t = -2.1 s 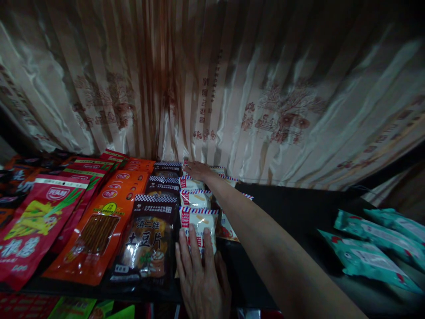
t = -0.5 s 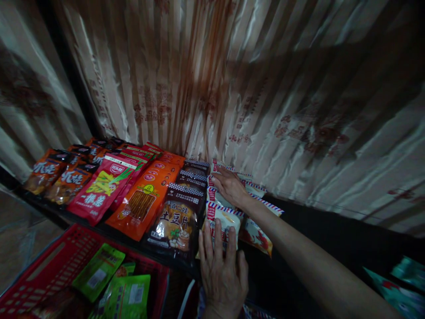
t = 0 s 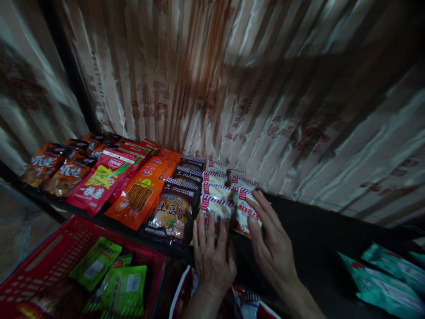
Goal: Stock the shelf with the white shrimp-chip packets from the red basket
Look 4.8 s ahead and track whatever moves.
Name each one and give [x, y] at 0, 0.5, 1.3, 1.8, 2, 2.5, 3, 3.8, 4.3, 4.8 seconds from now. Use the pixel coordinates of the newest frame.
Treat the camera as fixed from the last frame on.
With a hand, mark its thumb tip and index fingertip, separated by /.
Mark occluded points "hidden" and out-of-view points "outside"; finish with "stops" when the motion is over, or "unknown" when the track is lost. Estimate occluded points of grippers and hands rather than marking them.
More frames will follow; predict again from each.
left hand: [224, 241]/[225, 220] [226, 242]/[226, 222] outside unknown
right hand: [251, 220]/[244, 200] outside/[269, 314] outside outside outside [114, 231]/[112, 230] [90, 165]/[98, 159] [129, 164]/[140, 154] [121, 170]/[124, 160] unknown

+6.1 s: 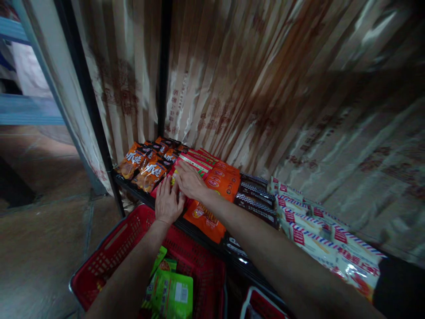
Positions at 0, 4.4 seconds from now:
left hand: [181, 194]/[177, 180] outside
right hand: [175, 174]/[174, 167] outside

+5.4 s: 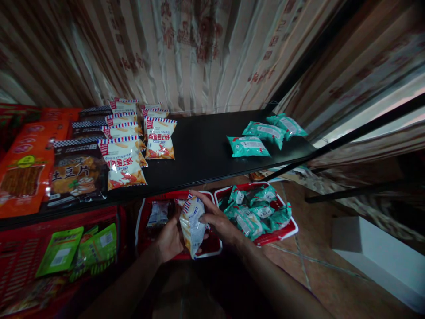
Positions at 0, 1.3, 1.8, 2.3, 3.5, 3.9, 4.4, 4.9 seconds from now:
white shrimp-chip packet: [192, 225] [191, 225] [184, 233] [185, 235] [178, 223] [177, 222] [178, 222] [189, 227]
left hand: [183, 210]/[198, 215] [180, 207]/[182, 211] [178, 210]/[180, 212] [176, 207]/[176, 216] [165, 203]/[165, 207] [166, 203]/[173, 207] [180, 220]/[182, 208] [190, 229]/[191, 215]
right hand: [201, 223]/[191, 192] [196, 206]/[193, 208] [186, 209]/[186, 211] [185, 205]/[187, 204] [181, 236]/[182, 214] [181, 232]/[181, 212] [187, 224]/[184, 213] [200, 202]/[200, 206]

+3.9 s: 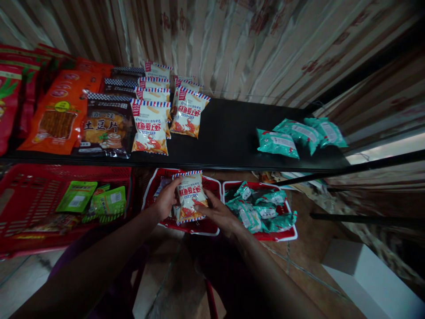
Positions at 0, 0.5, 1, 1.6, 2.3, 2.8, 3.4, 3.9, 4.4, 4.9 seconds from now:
white shrimp-chip packet: [191, 197] [191, 197] [202, 204] [191, 197] [189, 196] [189, 195] [189, 194] [192, 197] [192, 193] [193, 193]
left hand: [183, 177]/[187, 183] [195, 195]/[197, 186] [203, 205]/[205, 194] [189, 193]/[194, 193] [187, 190]/[193, 189] [186, 187]/[193, 187] [187, 188]/[192, 187] [187, 195]/[183, 188] [184, 192]/[184, 186] [195, 191]/[192, 187]
right hand: [195, 205]/[195, 189] [202, 200]/[198, 191] [217, 185]/[215, 188] [210, 194]/[211, 197] [189, 207]/[195, 208] [188, 208]/[193, 209] [203, 197]/[208, 202] [200, 203]/[203, 206] [197, 212]/[195, 213] [191, 216]/[186, 218]

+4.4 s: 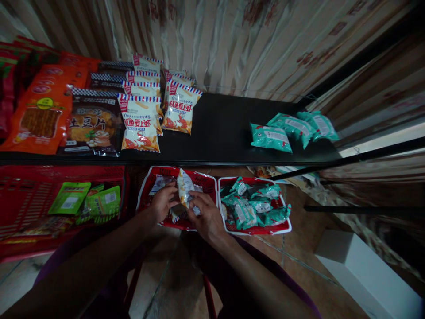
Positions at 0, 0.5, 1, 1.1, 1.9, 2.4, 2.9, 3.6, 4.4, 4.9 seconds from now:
white shrimp-chip packet: [186, 190] [187, 190] [186, 198] [186, 201] [188, 209] [186, 206] [186, 206] [191, 205] [183, 192] [192, 198]
left hand: [178, 189]/[178, 183] [188, 188]/[186, 184] [190, 194]/[186, 184] [193, 198]/[189, 187] [193, 203]/[194, 196] [189, 196]/[191, 194] [189, 194]/[190, 191] [189, 193]/[191, 191] [177, 182]/[180, 181] [178, 181]/[180, 180]
right hand: [191, 209]/[188, 210] [185, 213]/[180, 215] [195, 197]/[189, 193] [202, 189]/[198, 184] [196, 186]/[195, 188] [196, 187]/[195, 185] [201, 188]/[199, 188] [201, 181]/[199, 178] [196, 197]/[195, 191] [208, 201]/[203, 192]

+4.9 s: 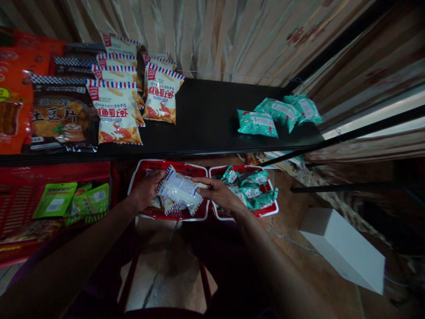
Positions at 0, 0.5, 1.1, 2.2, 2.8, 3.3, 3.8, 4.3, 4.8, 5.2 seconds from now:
white shrimp-chip packet: [180, 190] [177, 191] [179, 183] [174, 187] [174, 188] [179, 186] [180, 192] [181, 196] [177, 196] [172, 195]
right hand: [196, 191]/[191, 182] [191, 194]/[193, 189] [193, 191]/[197, 187] [187, 196]/[193, 181] [176, 194]/[177, 178] [177, 186]/[182, 174] [177, 193]/[178, 179] [185, 200]/[182, 185] [184, 202]/[177, 186] [181, 205]/[174, 192]

